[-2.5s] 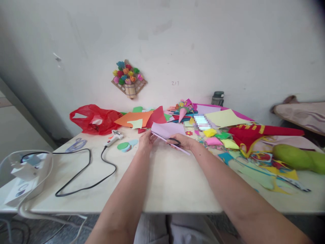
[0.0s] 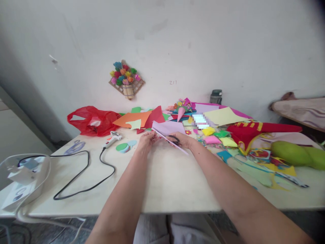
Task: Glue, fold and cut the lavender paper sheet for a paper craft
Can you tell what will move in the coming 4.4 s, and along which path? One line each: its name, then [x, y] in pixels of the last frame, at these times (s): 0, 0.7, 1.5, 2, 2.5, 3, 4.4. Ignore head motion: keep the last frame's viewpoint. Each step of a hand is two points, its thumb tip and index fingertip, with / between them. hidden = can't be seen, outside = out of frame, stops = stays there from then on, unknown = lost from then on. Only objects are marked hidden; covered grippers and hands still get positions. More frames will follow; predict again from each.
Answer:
lavender paper sheet: [169, 128] [170, 128] [171, 128] [172, 127] [172, 127] [170, 128] [162, 112]
folded lavender paper strip: [170, 142] [172, 142] [174, 144] [175, 144] [174, 146] [145, 151] [144, 148]
black-handled scissors: [171, 138] [170, 138] [169, 138] [169, 138] [168, 137] [167, 141] [149, 136]
left hand: [155, 132]/[154, 133] [156, 133]/[156, 133] [158, 134]/[157, 135] [159, 135]/[158, 136] [159, 136]/[158, 136] [142, 133]/[142, 132] [140, 127]/[142, 132]
right hand: [166, 139]/[167, 142] [166, 140]/[169, 142] [166, 139]/[170, 142] [165, 139]/[168, 142] [165, 140]/[170, 142] [161, 144]/[165, 144] [153, 114]/[154, 114]

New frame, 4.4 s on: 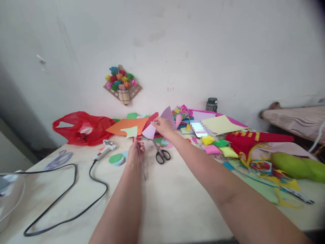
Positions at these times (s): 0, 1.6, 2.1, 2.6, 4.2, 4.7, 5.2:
lavender paper sheet: [162, 121] [139, 102] [135, 117] [132, 129] stops
folded lavender paper strip: [141, 161] [148, 159] [148, 157] [151, 159] [133, 166] stops
green paper circle: [116, 158] [116, 158] [116, 158] [116, 158] [116, 158] [121, 150] [126, 144]
left hand: [137, 137]/[139, 142] [143, 137]/[146, 143] [141, 138]/[149, 144] [143, 138]/[144, 142] [110, 151]/[115, 150] [109, 152]/[113, 151] [108, 152]/[112, 152]
right hand: [152, 123]/[153, 122] [135, 100]/[136, 94] unknown

